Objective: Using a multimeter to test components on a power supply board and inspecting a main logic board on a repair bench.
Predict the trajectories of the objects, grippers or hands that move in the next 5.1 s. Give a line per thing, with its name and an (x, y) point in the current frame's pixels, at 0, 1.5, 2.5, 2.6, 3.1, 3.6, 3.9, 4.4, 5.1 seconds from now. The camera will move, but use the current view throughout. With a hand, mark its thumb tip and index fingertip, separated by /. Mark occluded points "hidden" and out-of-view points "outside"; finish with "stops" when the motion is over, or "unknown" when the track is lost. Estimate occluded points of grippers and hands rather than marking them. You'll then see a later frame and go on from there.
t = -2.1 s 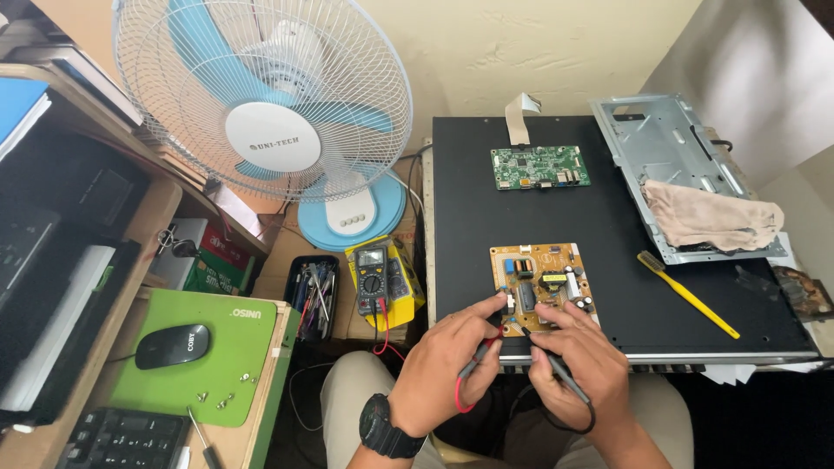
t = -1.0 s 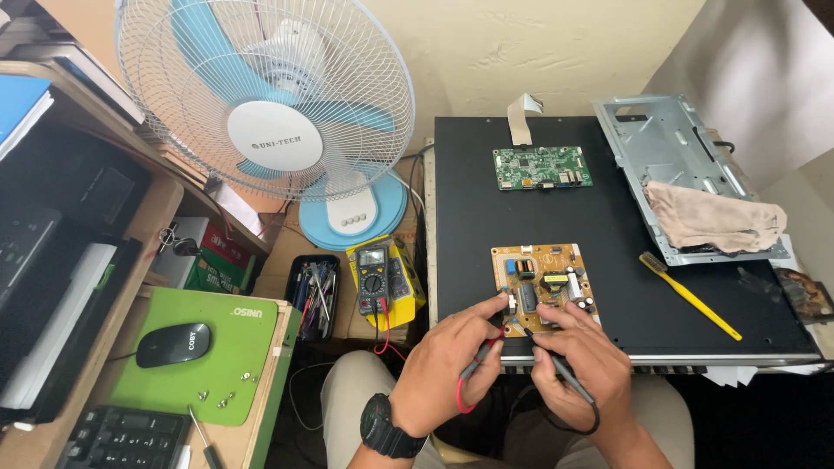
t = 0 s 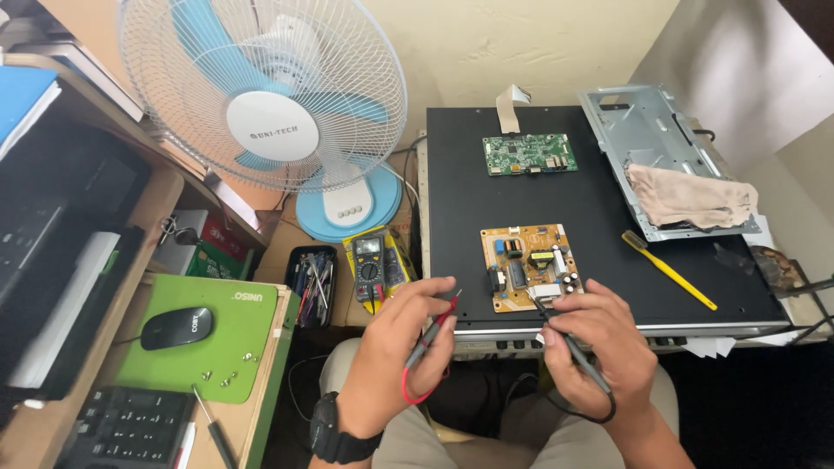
multimeter probe with red lead: (429, 336) (500, 375) (568, 339) (563, 340) (553, 339) stops
multimeter probe with black lead: (576, 352) (529, 364) (469, 313) (473, 317) stops
left hand: (451, 324)/(448, 317) (495, 354)/(506, 326) (493, 312)/(495, 303) (497, 313)/(499, 307) (482, 313)/(499, 307) (480, 313)/(499, 312) (481, 313)/(500, 313) (478, 315)/(498, 312) (487, 314)/(499, 309)
right hand: (550, 326)/(553, 329) (531, 372)/(509, 335) (544, 324)/(539, 313) (541, 319)/(537, 321) (527, 321)/(526, 323) stops

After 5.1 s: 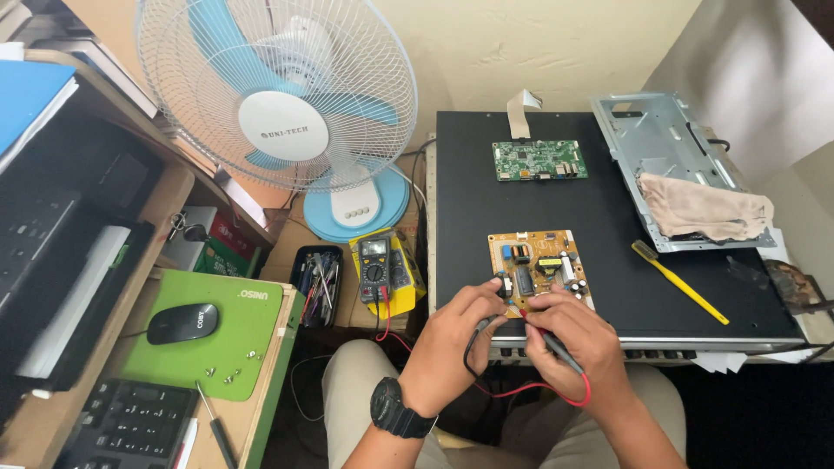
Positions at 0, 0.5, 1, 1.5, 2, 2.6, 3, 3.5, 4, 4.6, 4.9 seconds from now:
multimeter probe with red lead: (555, 344) (567, 340) (399, 391) outside outside outside outside outside (257, 409) (501, 394) (500, 380)
multimeter probe with black lead: (483, 324) (481, 343) (381, 399) outside outside outside outside outside (241, 413) (486, 408) (481, 396)
left hand: (492, 319)/(505, 315) (499, 326)/(506, 316) (417, 436)/(393, 348) (258, 433)/(256, 406) (215, 450)/(227, 433) (217, 451)/(226, 429) (219, 448)/(229, 426) (213, 451)/(226, 426) (270, 379)/(269, 354) (530, 379)/(527, 335) (543, 375)/(537, 337)
right hand: (531, 323)/(529, 328) (539, 321)/(533, 316) (407, 377)/(384, 358) (203, 459)/(193, 456) (164, 342)/(140, 325) (171, 340)/(149, 328) (172, 346)/(149, 331) (159, 344)/(136, 312) (300, 327)/(289, 315) (531, 370)/(503, 324) (533, 348)/(532, 303)

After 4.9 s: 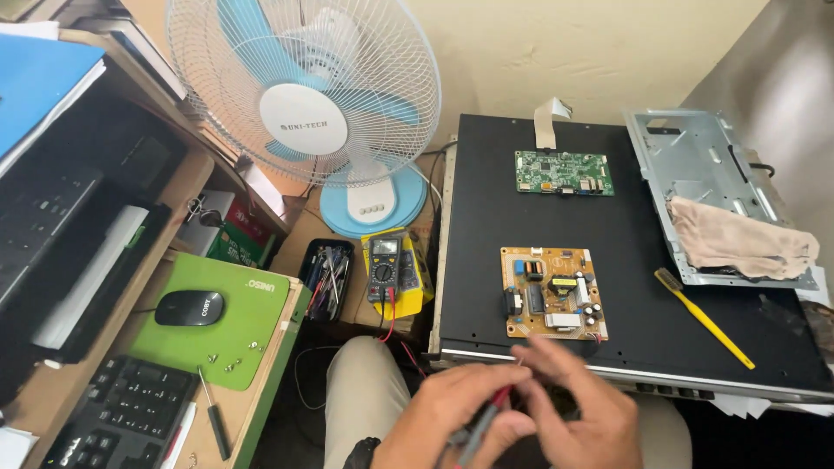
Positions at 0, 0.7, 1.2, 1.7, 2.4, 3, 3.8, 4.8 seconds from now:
power supply board, tan with green underside: (551, 293) (552, 287) (510, 289) (510, 278) (496, 288) (512, 311) (534, 328) (528, 330)
multimeter probe with red lead: (483, 421) (407, 428) (403, 427) (420, 432) (410, 349) (421, 337) (458, 304) (455, 306)
multimeter probe with black lead: (461, 435) (389, 436) (385, 436) (394, 453) (401, 360) (409, 348) (447, 303) (445, 300)
left hand: (529, 424)/(529, 376) (431, 396)/(473, 397) (434, 401)/(467, 396) (454, 418)/(475, 416) (439, 325)/(440, 299) (458, 313)/(464, 311) (484, 279)/(493, 272) (473, 281)/(481, 277)
right hand: (527, 382)/(530, 335) (499, 315)/(510, 290) (533, 332)/(520, 320) (556, 279)/(552, 276) (540, 296)/(540, 303) (581, 312)/(560, 284) (580, 271)/(576, 276) (583, 279)/(575, 271)

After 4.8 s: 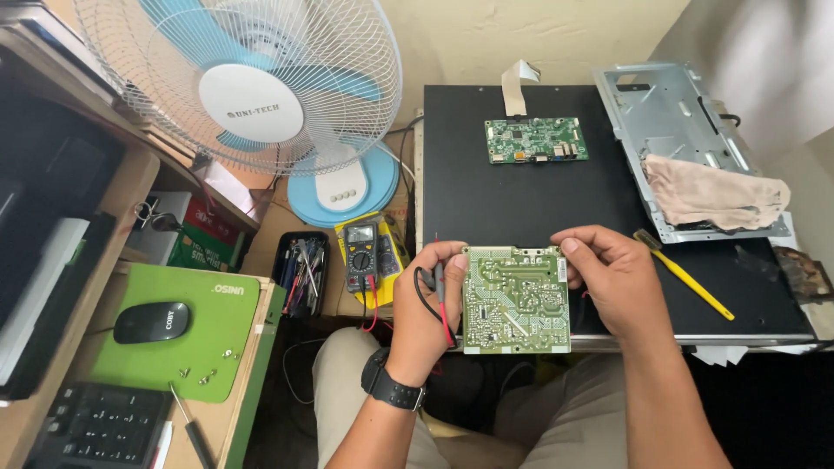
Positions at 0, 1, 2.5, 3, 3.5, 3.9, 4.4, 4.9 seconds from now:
power supply board, tan with green underside: (516, 300) (508, 294) (541, 258) (534, 256) (515, 253) stops
multimeter probe with red lead: (439, 284) (427, 279) (444, 329) stops
multimeter probe with black lead: (429, 279) (416, 276) (433, 326) (432, 323) stops
left hand: (456, 256)/(464, 251) (452, 256)/(460, 251) (479, 307)/(473, 300) (476, 304)/(469, 301) (465, 297)/(457, 298) stops
right hand: (568, 243)/(559, 235) (583, 231)/(572, 225) (613, 255)/(609, 219) (603, 256)/(599, 220) (567, 243)/(558, 225) (566, 243)/(559, 225) (570, 246)/(562, 219) (570, 250)/(566, 221)

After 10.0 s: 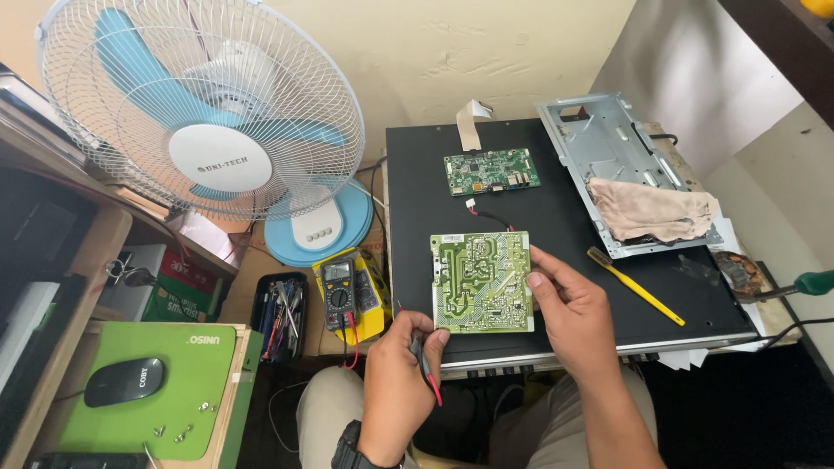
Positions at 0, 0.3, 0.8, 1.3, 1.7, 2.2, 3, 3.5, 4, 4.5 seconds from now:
left hand: (443, 331)/(432, 338) (442, 331)/(431, 338) (441, 330)/(430, 341) (441, 331)/(429, 338) (441, 331)/(430, 334) (442, 329)/(430, 336) (443, 329)/(432, 335) (442, 327)/(433, 334) (438, 325)/(432, 317) (437, 327)/(432, 317)
right hand: (533, 278)/(528, 248) (533, 277)/(530, 246) (533, 276)/(528, 246) (534, 276)/(528, 247) (535, 276)/(524, 247) (535, 277)/(523, 249) (527, 280)/(520, 255) (523, 282)/(513, 261) stops

